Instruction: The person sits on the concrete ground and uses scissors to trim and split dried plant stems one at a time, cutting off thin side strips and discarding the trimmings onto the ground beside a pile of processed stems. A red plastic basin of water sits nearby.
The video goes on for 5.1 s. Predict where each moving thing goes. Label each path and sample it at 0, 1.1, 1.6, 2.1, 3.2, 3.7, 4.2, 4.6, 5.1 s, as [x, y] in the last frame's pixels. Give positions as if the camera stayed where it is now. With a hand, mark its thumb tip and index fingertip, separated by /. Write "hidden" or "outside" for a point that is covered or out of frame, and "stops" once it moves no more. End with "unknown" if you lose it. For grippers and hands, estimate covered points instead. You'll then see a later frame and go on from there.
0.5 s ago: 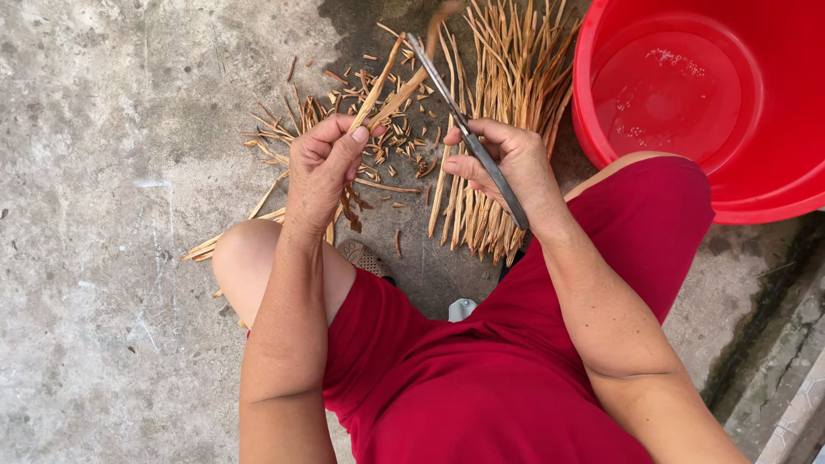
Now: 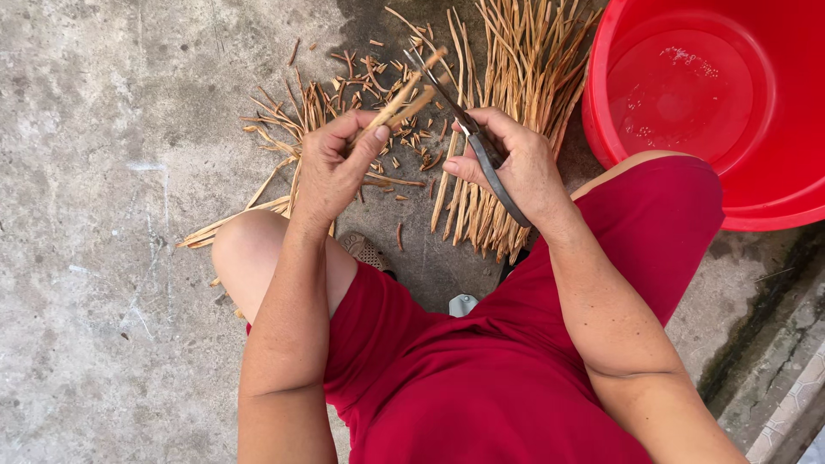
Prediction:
dark metal scissors: [472, 131] [460, 124] [406, 219] [429, 200] [500, 131] [485, 129] [492, 127] [446, 148] [445, 150]
wide dried plant stem: [391, 108] [426, 141] [338, 78] [320, 82] [406, 137] [412, 132] [400, 132] [369, 127] [368, 126]
long dried plant stem: [411, 108] [436, 163] [359, 121] [342, 113] [465, 151] [453, 160] [444, 156] [425, 150] [420, 156]
left hand: [385, 129]/[393, 124] [388, 131]/[395, 141] [346, 74]/[360, 53] [328, 75]/[343, 49] [444, 144]/[439, 123] [445, 141]/[443, 135] [432, 135]/[430, 126] [402, 119]/[397, 116] [400, 117]/[397, 115]
right hand: [446, 170]/[459, 129] [425, 158]/[435, 133] [401, 234]/[394, 205] [413, 218]/[416, 183] [450, 148]/[484, 109] [446, 152]/[473, 110] [445, 155]/[472, 108] [418, 196]/[449, 130] [417, 190]/[443, 140]

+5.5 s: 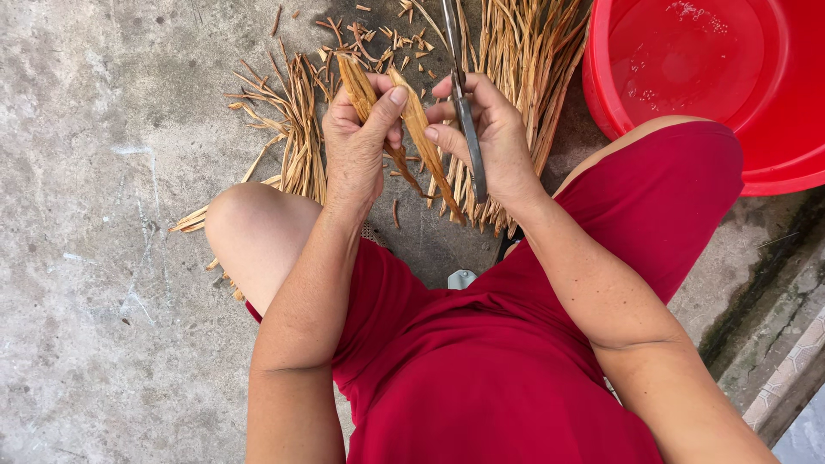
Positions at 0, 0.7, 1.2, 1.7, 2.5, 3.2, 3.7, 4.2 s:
dark metal scissors: [462, 101] [493, 82] [491, 79] [498, 80] [507, 79] [515, 82] stops
wide dried plant stem: [363, 101] [401, 109] [444, 114] [443, 124] [447, 130] [453, 132] [442, 136] [447, 141]
long dried plant stem: [420, 129] [430, 130] [429, 105] [380, 125] [386, 131] stops
left hand: [396, 91]/[393, 86] [432, 110]/[435, 103] [443, 128]/[450, 109] [431, 118]/[422, 104] [435, 124]/[436, 109] [449, 138]/[436, 114] [454, 136]/[426, 125] [436, 126]/[438, 116]
right hand: [425, 130]/[436, 97] [452, 105]/[471, 69] [449, 104]/[468, 66] [450, 113]/[473, 62] [458, 106]/[479, 64] [464, 102]/[488, 61] [467, 108]/[484, 60] [464, 104]/[482, 65]

